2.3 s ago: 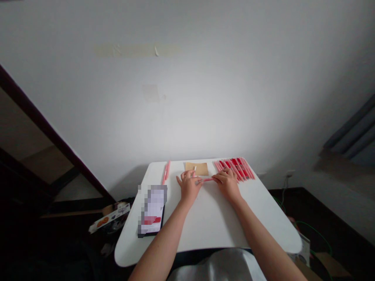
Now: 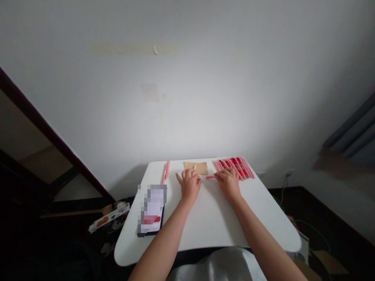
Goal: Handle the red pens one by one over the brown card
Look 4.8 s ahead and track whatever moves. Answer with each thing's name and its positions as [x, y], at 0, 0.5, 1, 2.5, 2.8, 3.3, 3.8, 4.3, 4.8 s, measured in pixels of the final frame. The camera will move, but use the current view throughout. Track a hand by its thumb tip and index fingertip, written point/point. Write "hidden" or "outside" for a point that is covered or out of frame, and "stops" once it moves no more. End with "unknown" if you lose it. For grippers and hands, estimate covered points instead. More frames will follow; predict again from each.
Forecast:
white pen refill: [195, 169] [195, 169] [195, 169] [195, 169] [195, 169] [195, 170] [201, 175] [205, 175] [205, 175]
left hand: [201, 182]/[200, 181] [194, 178]/[195, 175] [193, 176]/[192, 175] [194, 177]/[192, 177] [193, 178]/[192, 178] [192, 177]/[191, 178] [199, 178]/[198, 177] stops

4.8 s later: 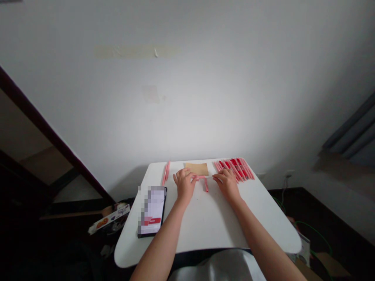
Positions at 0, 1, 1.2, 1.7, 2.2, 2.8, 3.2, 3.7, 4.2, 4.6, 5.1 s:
left hand: [197, 179]/[197, 177] [194, 176]/[193, 174] [193, 175]/[192, 174] [190, 174]/[189, 174] [188, 176]/[187, 178] [188, 177]/[186, 179] [189, 177]/[187, 176] [196, 178]/[196, 174] [195, 178]/[196, 177] [192, 178]/[192, 178] [190, 179]/[191, 179]

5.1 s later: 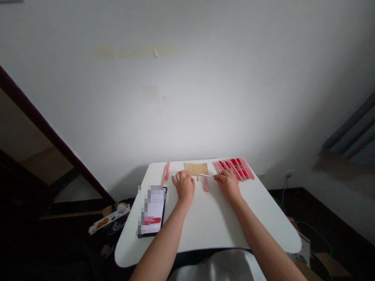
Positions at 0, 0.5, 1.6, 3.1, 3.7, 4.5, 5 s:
white pen refill: [206, 176] [207, 176] [204, 178] [194, 174] stops
left hand: [190, 179]/[192, 179] [192, 180]/[192, 180] [197, 180]/[197, 176] [193, 183]/[192, 181] [193, 183]/[192, 181] [186, 175]/[186, 172] [186, 176]/[186, 174]
right hand: [215, 177]/[213, 177] [215, 178]/[213, 177] [215, 178]/[212, 178] [217, 176]/[214, 173] [216, 177]/[214, 173] [214, 180]/[209, 178] [212, 181]/[208, 183]

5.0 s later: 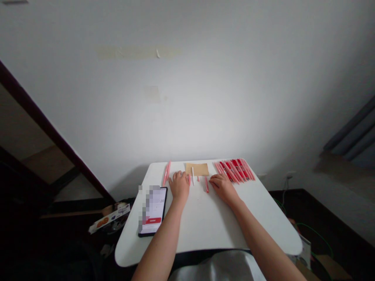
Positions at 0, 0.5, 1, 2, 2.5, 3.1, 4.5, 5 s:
left hand: [186, 176]/[187, 174] [186, 176]/[187, 174] [187, 177]/[187, 174] [186, 177]/[187, 174] [186, 177]/[187, 174] [186, 176]/[185, 172] [198, 179]/[198, 179] [200, 178]/[200, 178]
right hand: [212, 182]/[208, 183] [212, 181]/[208, 183] [206, 179]/[203, 177] [203, 180]/[201, 178] [202, 180]/[202, 179] [210, 174]/[208, 175] [212, 177]/[208, 177] [210, 178]/[208, 177]

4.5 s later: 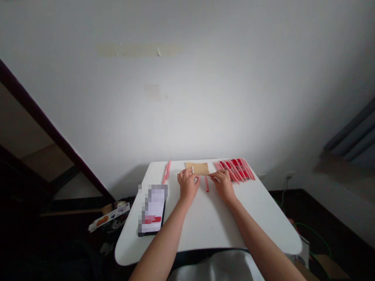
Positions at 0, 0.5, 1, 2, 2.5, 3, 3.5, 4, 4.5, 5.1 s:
pink pen front section: [195, 176] [198, 176] [199, 177] [201, 178] [201, 179] [202, 179] [201, 177] [197, 175] stops
right hand: [212, 176]/[208, 176] [211, 177]/[209, 176] [211, 177]/[209, 176] [208, 179]/[207, 179] [209, 178]/[207, 180] [209, 178]/[208, 180] [210, 178]/[206, 176] [210, 179]/[205, 178] [209, 182]/[203, 182] [208, 183]/[205, 183]

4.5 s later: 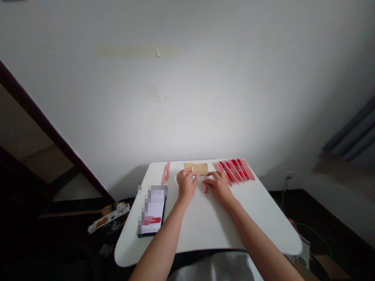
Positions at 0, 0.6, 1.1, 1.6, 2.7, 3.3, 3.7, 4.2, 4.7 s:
pink pen barrel: [206, 187] [204, 187] [207, 178] [208, 175] [206, 178] [207, 176] [209, 174] [209, 175] [206, 181]
right hand: [209, 183]/[202, 182] [207, 183]/[204, 184] [211, 177]/[208, 177] [213, 176]/[210, 175] [210, 177]/[208, 178] [211, 176]/[207, 176] [212, 176]/[209, 176] [212, 176]/[209, 175] [209, 180]/[206, 179]

